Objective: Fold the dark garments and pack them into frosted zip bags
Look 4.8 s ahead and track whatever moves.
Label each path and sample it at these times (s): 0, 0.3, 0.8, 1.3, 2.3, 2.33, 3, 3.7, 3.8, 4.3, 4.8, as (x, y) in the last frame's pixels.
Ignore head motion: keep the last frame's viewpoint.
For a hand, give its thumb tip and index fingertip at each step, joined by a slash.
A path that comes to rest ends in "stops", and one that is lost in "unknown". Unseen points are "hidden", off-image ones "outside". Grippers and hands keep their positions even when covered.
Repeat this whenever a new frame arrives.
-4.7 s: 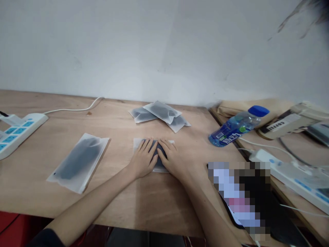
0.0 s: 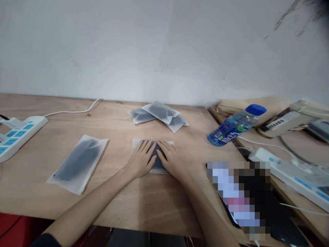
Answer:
frosted zip bag with dark garment: (154, 155) (154, 155) (154, 155) (153, 155) (154, 155) (154, 155) (153, 156) (154, 161) (154, 163) (146, 149) (144, 147)
right hand: (159, 150)/(156, 143) (159, 150)/(155, 142) (159, 150)/(156, 143) (159, 150)/(156, 142) (166, 144)/(161, 140) (167, 143)/(162, 140) (167, 145)/(164, 144) (167, 145)/(166, 149) (167, 146)/(165, 149) (169, 146)/(167, 146) (158, 152)/(156, 142)

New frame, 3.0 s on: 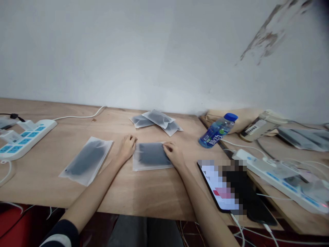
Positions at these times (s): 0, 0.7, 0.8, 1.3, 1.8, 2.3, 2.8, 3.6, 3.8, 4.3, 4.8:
frosted zip bag with dark garment: (153, 156) (154, 160) (154, 161) (147, 149) (145, 147) (146, 147) (146, 146) (147, 148) (146, 143) (147, 140) (146, 139)
left hand: (134, 141)/(137, 140) (139, 143)/(139, 146) (142, 144)/(139, 148) (135, 138)/(132, 141) (156, 159)/(156, 147) (152, 160)/(155, 148) (151, 154)/(155, 149) (151, 158)/(154, 149) (148, 152)/(151, 144) (146, 151)/(150, 144) (144, 150)/(149, 144)
right hand: (165, 145)/(162, 145) (165, 146)/(163, 149) (165, 146)/(163, 149) (167, 146)/(164, 147) (157, 151)/(155, 143) (163, 147)/(158, 146) (164, 146)/(161, 146) (161, 148)/(159, 145) (155, 151)/(153, 146) (163, 144)/(161, 137) (162, 127)/(160, 125)

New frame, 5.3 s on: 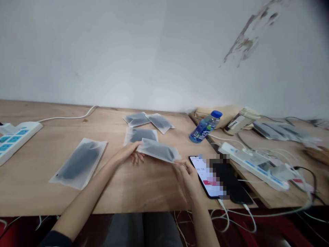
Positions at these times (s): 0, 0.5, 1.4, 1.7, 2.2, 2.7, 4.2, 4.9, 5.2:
frosted zip bag: (159, 151) (164, 161) (164, 159) (160, 158) (157, 162) (150, 165) (77, 159) (81, 161) (81, 161)
black garment: hidden hidden hidden hidden hidden hidden (158, 165) (147, 164) (128, 167)
left hand: (142, 142)/(142, 153) (151, 170)/(144, 175) (149, 168)/(142, 172) (146, 166)/(138, 168) (143, 144)/(142, 147) (141, 146)/(134, 154) (103, 148)/(102, 141) (131, 163)/(131, 159) (112, 176)/(103, 164)
right hand: (177, 161)/(175, 161) (153, 177)/(150, 172) (159, 175)/(157, 176) (182, 170)/(181, 169) (177, 173)/(179, 171) (170, 163)/(166, 160) (171, 166)/(169, 165) (179, 168)/(174, 162) (153, 183)/(153, 169)

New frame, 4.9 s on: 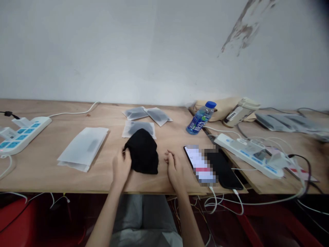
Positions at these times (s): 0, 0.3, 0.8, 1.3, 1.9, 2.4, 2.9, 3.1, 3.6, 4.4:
black garment: (142, 152) (125, 153) (134, 156) (144, 157) (145, 144) (144, 164) (146, 168) (145, 168) (146, 152) (146, 171)
left hand: (127, 150)/(128, 147) (110, 161)/(103, 151) (120, 152)/(123, 148) (116, 157)/(114, 143) (120, 128)/(120, 128) (115, 185)/(116, 180) (112, 178)/(117, 167) (112, 178)/(112, 165) (108, 165)/(111, 156) (116, 163)/(115, 161)
right hand: (171, 154)/(168, 150) (146, 166)/(147, 155) (148, 171)/(146, 161) (170, 166)/(167, 158) (173, 140)/(172, 141) (182, 177)/(176, 173) (175, 183)/(171, 176) (181, 169)/(180, 163) (178, 133)/(178, 133) (179, 161)/(181, 154)

